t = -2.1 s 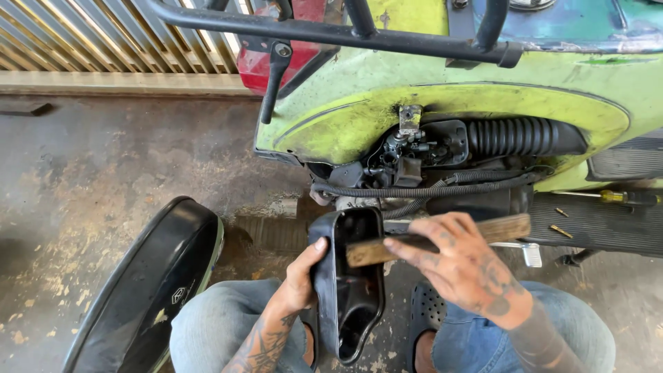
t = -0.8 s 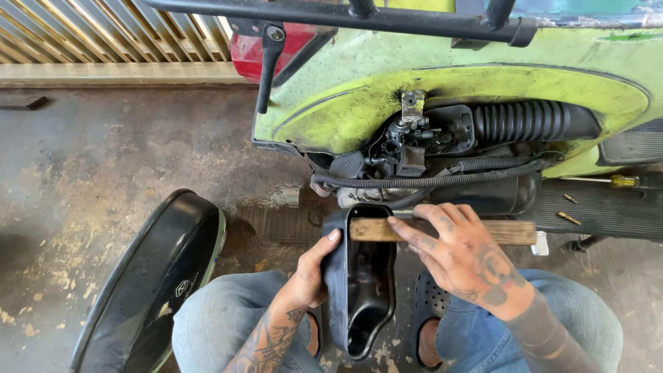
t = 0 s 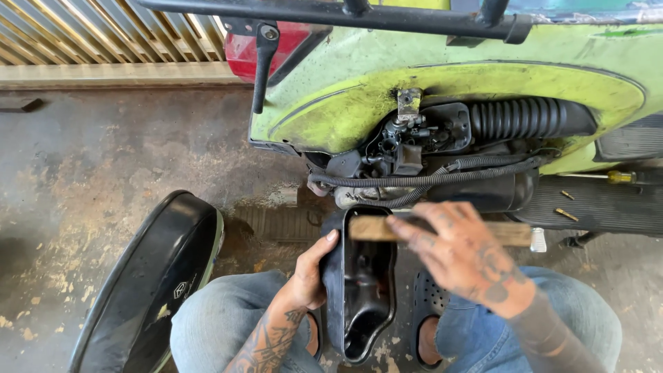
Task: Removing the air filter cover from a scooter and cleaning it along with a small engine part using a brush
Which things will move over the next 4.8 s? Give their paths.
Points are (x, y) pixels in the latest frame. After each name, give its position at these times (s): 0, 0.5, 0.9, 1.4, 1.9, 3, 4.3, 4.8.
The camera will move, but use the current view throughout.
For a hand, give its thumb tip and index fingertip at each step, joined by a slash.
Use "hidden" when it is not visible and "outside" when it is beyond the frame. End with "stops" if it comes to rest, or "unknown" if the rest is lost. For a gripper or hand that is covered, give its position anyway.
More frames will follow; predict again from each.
black air filter cover: (359, 282) (329, 245) (343, 249) (347, 268) (424, 258) (447, 214) (528, 336) (504, 312)
wooden-handled brush: (440, 231) (474, 235) (501, 216) outside outside (514, 322) (572, 350) (538, 351)
left hand: (329, 231)/(363, 240) (288, 219)/(318, 219) (308, 229)/(336, 228) (383, 278)/(381, 211) (532, 271)/(518, 204) (610, 265)/(603, 172) (560, 326)/(610, 312) (570, 220)/(587, 212)
right hand: (413, 245)/(386, 220) (434, 245)/(421, 222) (473, 225)/(462, 196) outside (646, 226)/(648, 205) (518, 309)/(516, 302) (581, 339)/(576, 334) (552, 341)/(547, 336)

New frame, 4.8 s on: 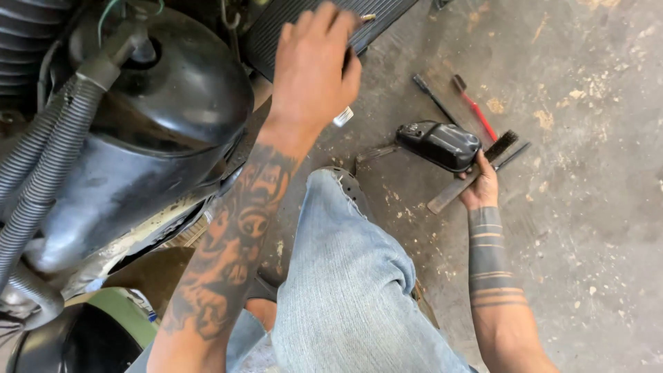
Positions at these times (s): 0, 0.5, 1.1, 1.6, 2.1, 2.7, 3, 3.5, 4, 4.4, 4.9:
wooden-handled brush: (472, 172) (470, 184) (491, 179) (494, 216) outside outside outside outside outside outside outside
left hand: (349, 55)/(353, 26) (322, 24)/outside (319, 7)/outside unknown
right hand: (481, 152)/(476, 149) (465, 165)/(470, 167) (478, 160)/(491, 159) unknown

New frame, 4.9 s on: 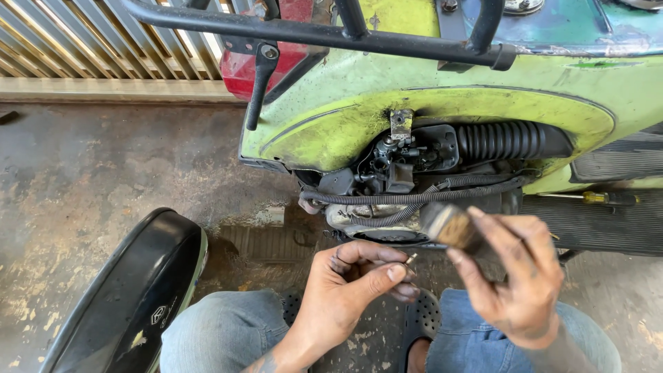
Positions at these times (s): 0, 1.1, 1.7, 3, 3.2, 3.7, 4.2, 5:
wooden-handled brush: (454, 228) (492, 218) (487, 244) (474, 265) (473, 266) (473, 264) (480, 263) (481, 253)
short brass carburetor jet: (410, 259) (410, 264) (411, 271) (421, 275) (424, 277) (427, 281) (427, 292) (418, 302)
left hand: (397, 273)/(400, 260) (395, 278)/(398, 264) (402, 290)/(398, 274) (406, 289)/(410, 275) (410, 293)/(413, 279) (415, 295)/(414, 284) (418, 300)/(420, 288) (411, 297)/(414, 295)
right hand: (456, 255)/(473, 222) (488, 247)/(508, 202) (487, 271)/(477, 221) (504, 259)/(458, 220) (502, 259)/(458, 218) (504, 265)/(464, 220) (502, 278)/(474, 230) (507, 271)/(488, 216)

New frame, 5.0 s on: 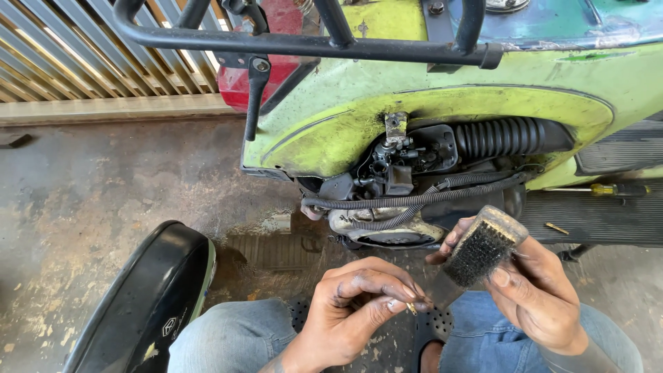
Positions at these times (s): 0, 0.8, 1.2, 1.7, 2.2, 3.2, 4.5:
wooden-handled brush: (474, 256) (650, 182) (543, 170) (498, 190) (554, 173) (529, 197) (579, 206)
short brass carburetor jet: (411, 307) (354, 221) (353, 221) (363, 223) (364, 234) (388, 244) (380, 250)
left hand: (405, 303)/(407, 300) (348, 230)/(359, 212) (351, 226)/(362, 216) (361, 231)/(365, 219) (364, 242)/(364, 230) (382, 254)/(388, 240) (377, 260)/(377, 247)
right hand: (501, 274)/(481, 219) outside (540, 186)/(562, 148) (498, 204)/(507, 172) (547, 185)/(571, 151) (539, 219)/(560, 168) (553, 211)/(542, 188)

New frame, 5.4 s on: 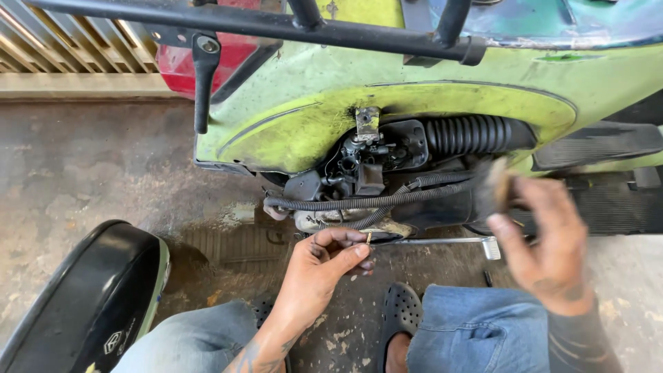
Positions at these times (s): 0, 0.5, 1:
wooden-handled brush: (497, 191) (585, 200) (557, 202)
short brass carburetor jet: (369, 238) (354, 263) (333, 261)
left hand: (359, 249)/(363, 240) (344, 273)/(350, 258) (327, 271)/(336, 254)
right hand: (505, 206)/(515, 173) (561, 201)/(550, 180) (558, 218)/(568, 199)

